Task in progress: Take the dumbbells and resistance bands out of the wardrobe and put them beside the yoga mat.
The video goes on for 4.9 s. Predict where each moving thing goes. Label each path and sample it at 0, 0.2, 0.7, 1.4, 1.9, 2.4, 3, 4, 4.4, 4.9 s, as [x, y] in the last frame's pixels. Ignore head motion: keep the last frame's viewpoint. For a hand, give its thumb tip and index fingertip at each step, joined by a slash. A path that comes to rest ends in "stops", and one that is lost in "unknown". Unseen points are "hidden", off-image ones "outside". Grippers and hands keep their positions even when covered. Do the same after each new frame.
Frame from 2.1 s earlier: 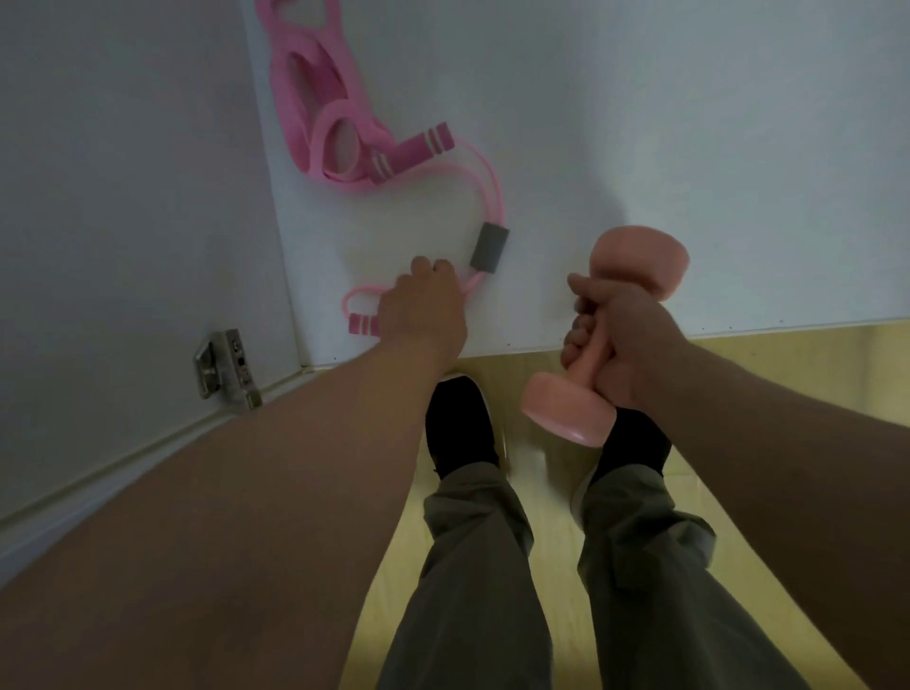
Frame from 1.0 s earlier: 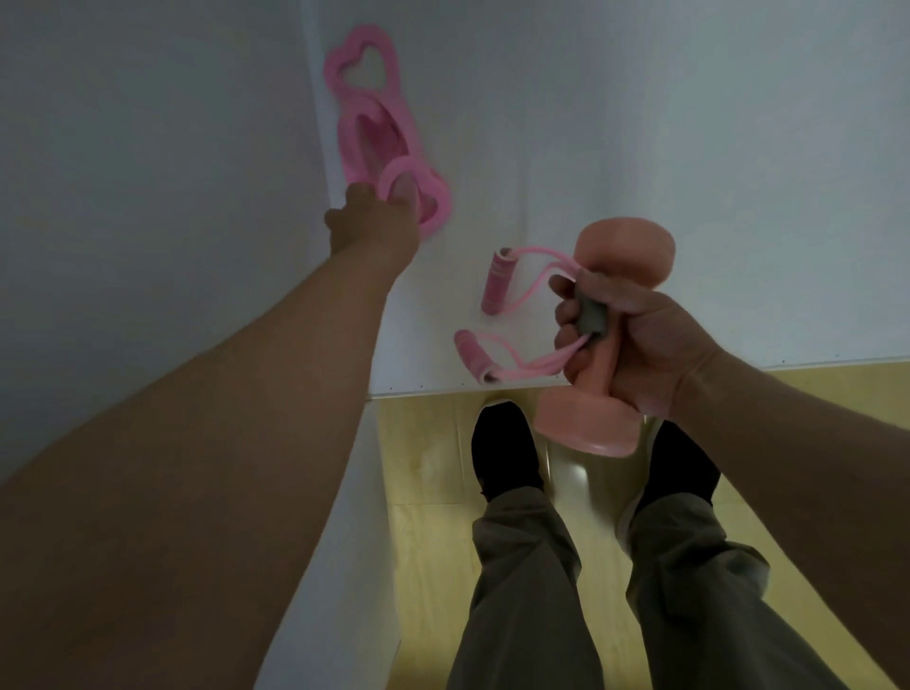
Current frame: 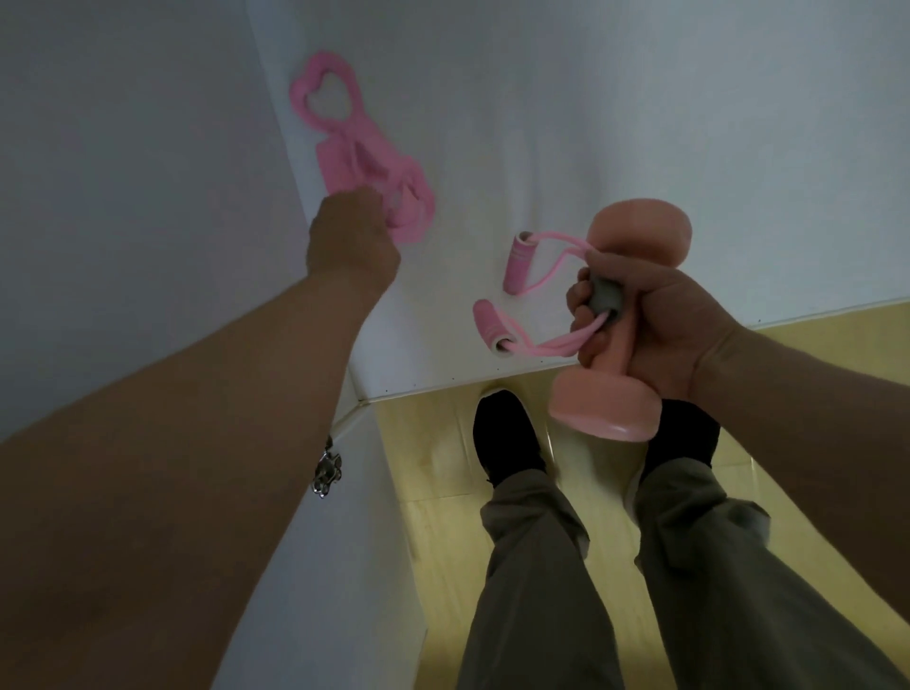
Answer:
peach dumbbell: [621, 324] [651, 342] [789, 464] outside hidden hidden hidden hidden hidden hidden
pink tube resistance band with grey sleeve: [576, 296] [604, 313] [727, 416] outside hidden hidden hidden hidden hidden hidden
flat pink band with heart handles: [373, 174] [389, 165] [492, 168] [831, 424] hidden hidden hidden hidden hidden hidden
flat pink band with heart handles: [350, 154] [364, 147] [480, 155] [813, 450] hidden hidden hidden hidden hidden hidden
left hand: [372, 237]/[372, 223] [396, 196]/[371, 191] [536, 157]/[503, 174] outside unknown
right hand: [586, 266]/[572, 273] [612, 276]/[597, 286] [762, 388]/[716, 375] outside unknown

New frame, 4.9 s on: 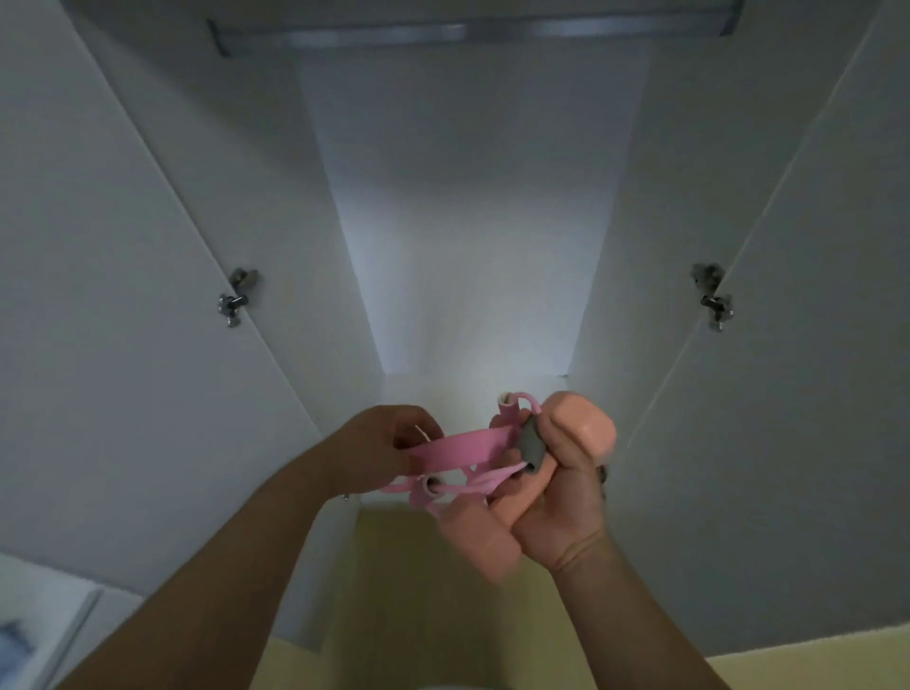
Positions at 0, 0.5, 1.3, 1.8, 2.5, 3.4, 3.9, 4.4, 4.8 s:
peach dumbbell: [528, 487] [371, 508] [336, 485] [484, 445] [539, 407] [508, 532] outside outside outside
pink tube resistance band with grey sleeve: [520, 452] [343, 487] [318, 459] [478, 418] [544, 383] [537, 518] outside outside outside
flat pink band with heart handles: [455, 452] [307, 492] [280, 468] [450, 402] [524, 360] [530, 472] outside outside outside
flat pink band with heart handles: [448, 455] [307, 492] [280, 468] [450, 402] [524, 360] [530, 472] outside outside outside
white wardrobe door with black knob: [107, 341] [107, 341] [64, 330] [262, 247] [334, 195] [345, 176] stops
white wardrobe door with black knob: [796, 413] [796, 413] [796, 413] [796, 413] [796, 413] [796, 413] [796, 413] outside [753, 178]
left hand: [424, 473]/[439, 446] [99, 501]/[31, 455] [151, 447]/[104, 510] [410, 349]/[370, 370] [442, 267]/[431, 287] [560, 429]/[600, 424] outside outside [695, 425]/[692, 440]
right hand: [534, 417]/[513, 400] [342, 449]/[354, 461] [327, 418]/[338, 444] [477, 400]/[480, 396] [561, 373]/[561, 367] [557, 510]/[561, 513] outside outside outside

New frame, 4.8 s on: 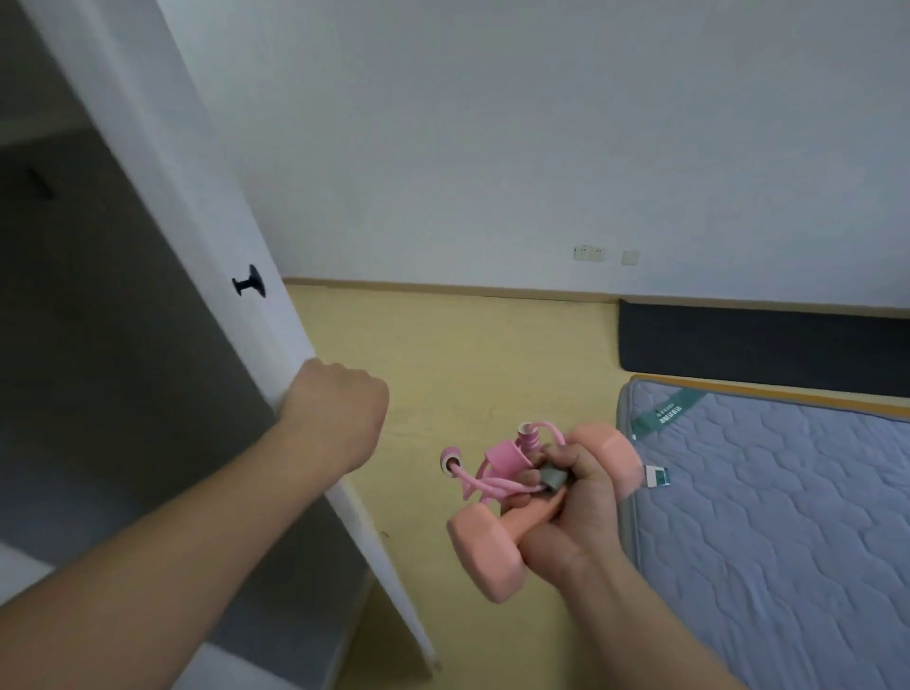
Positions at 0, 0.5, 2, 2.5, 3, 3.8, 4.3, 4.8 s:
peach dumbbell: [540, 509] [422, 531] [326, 550] [404, 522] [526, 426] [562, 281] [633, 236] [720, 210]
pink tube resistance band with grey sleeve: [535, 477] [411, 495] [319, 508] [392, 491] [501, 412] [533, 262] [596, 210] [670, 171]
flat pink band with heart handles: [505, 460] [375, 488] [307, 510] [361, 497] [439, 425] [517, 268] [609, 220] [657, 189]
flat pink band with heart handles: [505, 460] [375, 488] [307, 510] [356, 503] [439, 425] [517, 268] [609, 220] [657, 189]
white wardrobe door with black knob: [213, 270] [38, 331] [26, 339] [26, 339] [26, 339] hidden hidden hidden
left hand: [349, 401]/[357, 410] [163, 448]/[167, 449] [312, 511]/[321, 487] [380, 494]/[367, 503] [449, 413]/[457, 406] [534, 258]/[537, 266] [593, 203]/[597, 205] [678, 172]/[676, 179]
right hand: [536, 457]/[548, 453] [411, 472]/[417, 467] [320, 481]/[305, 486] [386, 463]/[376, 465] [499, 371]/[498, 378] [553, 262]/[552, 261] [631, 223]/[635, 222] [721, 199]/[724, 202]

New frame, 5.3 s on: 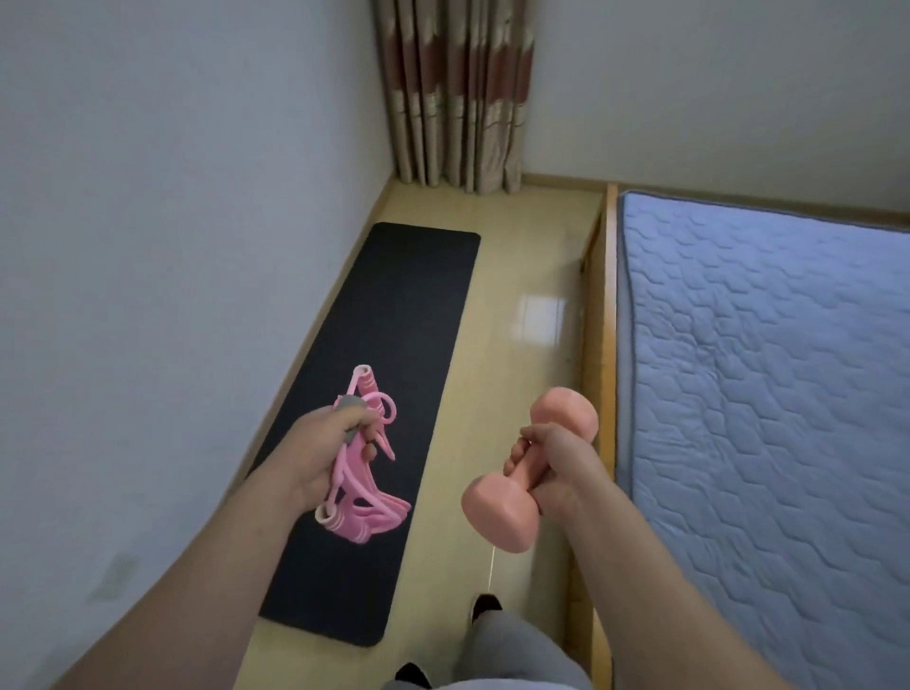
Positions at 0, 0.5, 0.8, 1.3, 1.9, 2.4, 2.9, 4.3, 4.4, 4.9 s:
peach dumbbell: [530, 468] [557, 251] [542, 164] [505, 112] [491, 192] [489, 238] stops
pink tube resistance band with grey sleeve: [348, 427] [454, 164] [456, 92] [437, 51] [460, 154] [475, 221] [477, 228] [477, 269] stops
flat pink band with heart handles: [365, 491] [443, 260] [450, 191] [445, 138] [458, 191] [479, 243] [480, 250] [458, 310] [457, 316] [461, 305]
flat pink band with heart handles: [365, 491] [443, 260] [450, 191] [445, 138] [458, 191] [479, 243] [480, 250] [458, 310] [457, 316] [462, 306]
left hand: [381, 416]/[385, 427] [445, 219]/[450, 229] [447, 154]/[450, 168] [440, 112]/[443, 124] [468, 190]/[467, 194] [483, 246]/[483, 247] [485, 253]/[484, 253] [460, 306]/[458, 314] [460, 308]/[458, 321] [466, 304]/[465, 311]
right hand: [514, 442]/[511, 439] [547, 239]/[546, 238] [533, 158]/[533, 159] [497, 110]/[499, 115] [488, 189]/[488, 197] [489, 236]/[487, 236] [485, 239]/[488, 243] [481, 283]/[483, 282] [482, 284]/[483, 282] [480, 269]/[471, 271]

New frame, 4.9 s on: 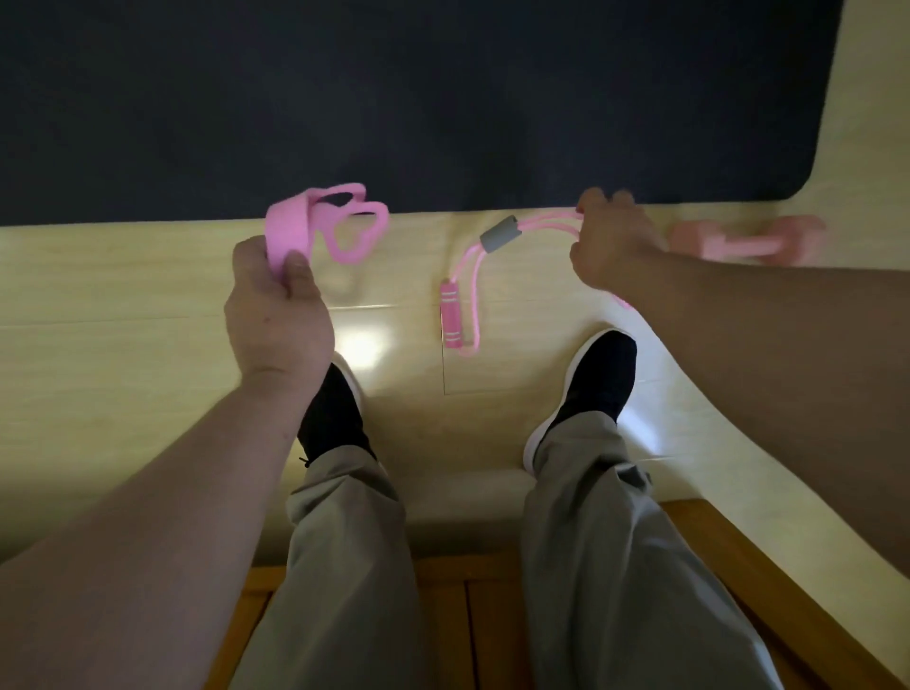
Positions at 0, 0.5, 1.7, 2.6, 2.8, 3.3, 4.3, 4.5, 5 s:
pink tube resistance band with grey sleeve: [499, 236] [514, 248] [617, 263] stops
flat pink band with heart handles: [296, 225] [366, 229] [223, 315] outside outside [104, 279] [264, 261] [306, 266] [269, 265]
flat pink band with heart handles: [290, 230] [376, 228] [60, 327] outside outside outside [51, 285] [97, 290] [90, 325]
left hand: [286, 249]/[282, 251] [376, 242]/[368, 238] [120, 367]/[79, 321] outside outside outside [24, 272]/[4, 296] [81, 266]/[41, 286] [91, 312]/[90, 331]
right hand: [594, 247]/[592, 207] [624, 277]/[634, 236] [179, 328]/[193, 304] outside outside [87, 327]/[104, 324] [356, 257]/[358, 230] [391, 279]/[398, 247] [218, 344]/[164, 287]

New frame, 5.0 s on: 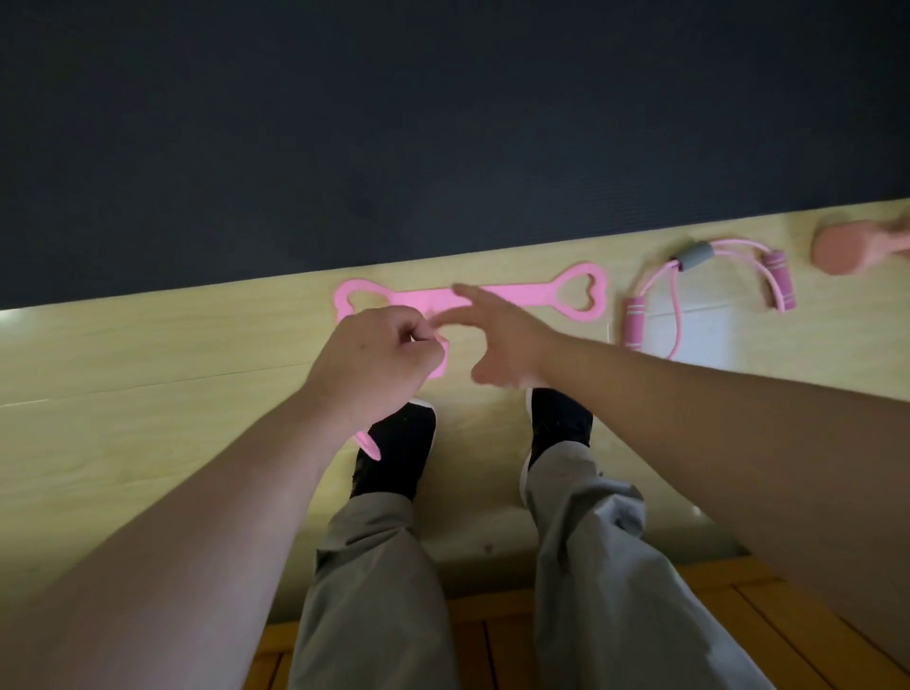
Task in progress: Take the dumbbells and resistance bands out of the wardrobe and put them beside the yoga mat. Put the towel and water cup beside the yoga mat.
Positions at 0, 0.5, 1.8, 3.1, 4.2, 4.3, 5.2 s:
flat pink band with heart handles: [431, 356] [330, 342] [59, 353] outside hidden hidden hidden
left hand: [430, 344]/[432, 361] [194, 381]/[223, 358] outside outside unknown
right hand: [484, 369]/[429, 321] [450, 338]/[445, 307] [171, 356]/[186, 291] [69, 353]/[105, 304] unknown

